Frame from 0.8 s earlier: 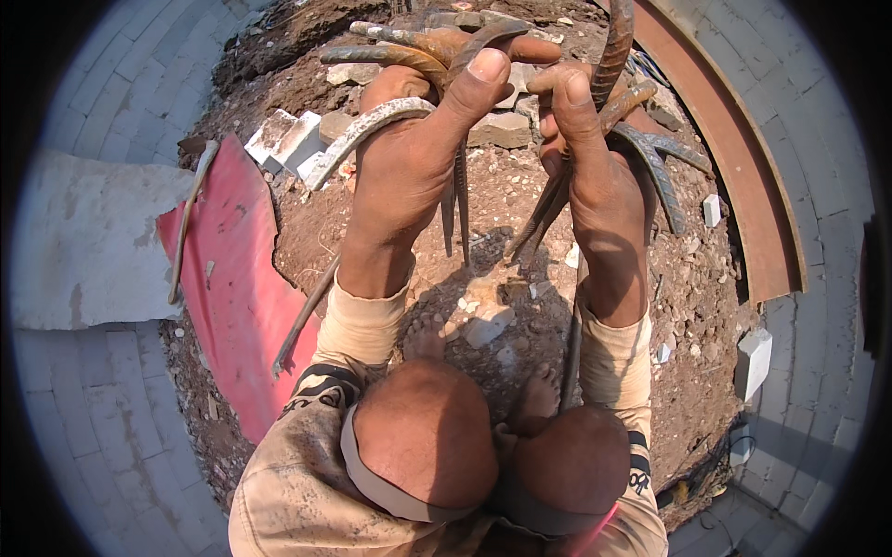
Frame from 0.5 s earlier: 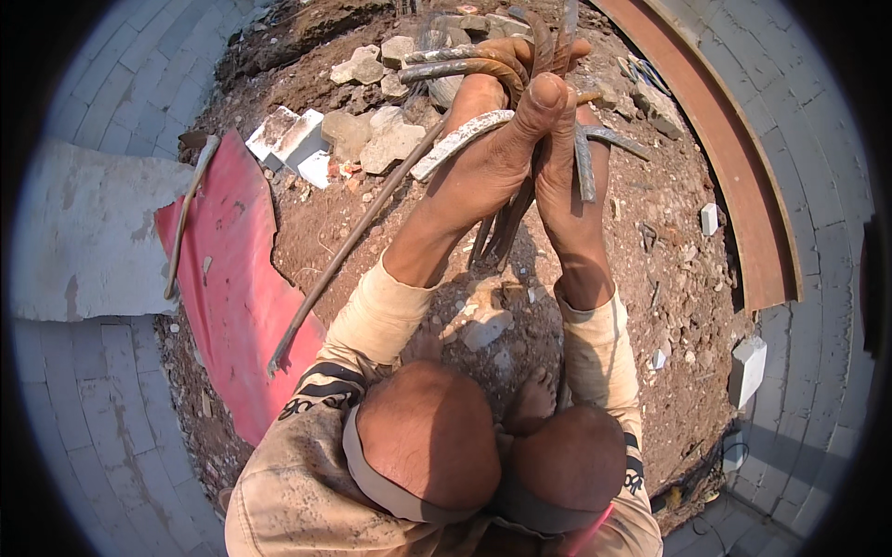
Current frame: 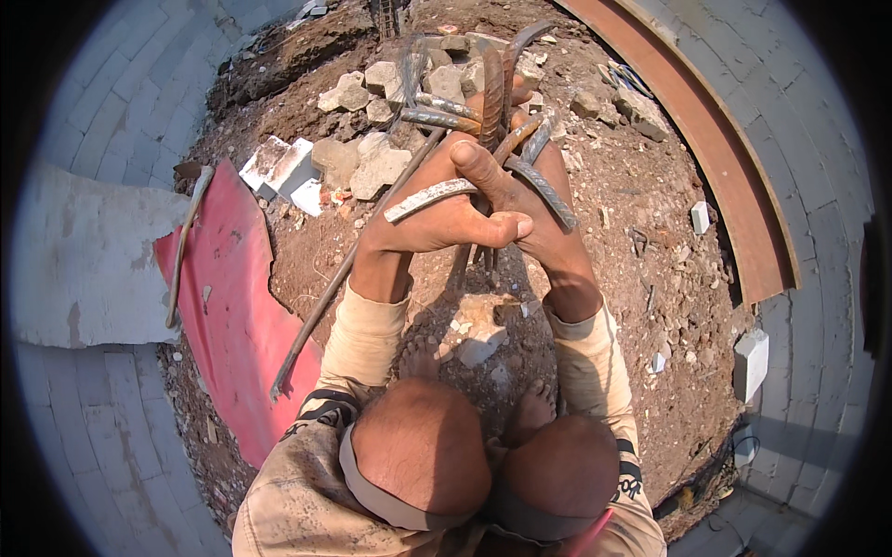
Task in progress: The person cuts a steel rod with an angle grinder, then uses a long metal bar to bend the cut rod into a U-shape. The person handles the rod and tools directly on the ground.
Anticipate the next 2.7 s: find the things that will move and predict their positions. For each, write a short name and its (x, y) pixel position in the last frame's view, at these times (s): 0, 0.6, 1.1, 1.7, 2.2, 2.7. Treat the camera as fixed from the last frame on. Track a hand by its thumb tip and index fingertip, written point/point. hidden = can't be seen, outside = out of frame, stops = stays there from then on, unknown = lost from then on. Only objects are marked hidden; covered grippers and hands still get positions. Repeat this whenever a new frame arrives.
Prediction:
bundle of bent steel rebar rods: (488, 153) (458, 159) (412, 169) (386, 185) (279, 141) (111, 311)
left hand: (533, 229)/(520, 98) (485, 183)/(474, 128) (437, 149)/(418, 122) (442, 208)/(436, 207) (327, 133)/(327, 145) (115, 355)/(123, 383)
right hand: (455, 153)/(467, 152) (429, 198)/(450, 153) (420, 258)/(444, 219) (416, 245)/(425, 216) (549, 260)/(559, 248) outside

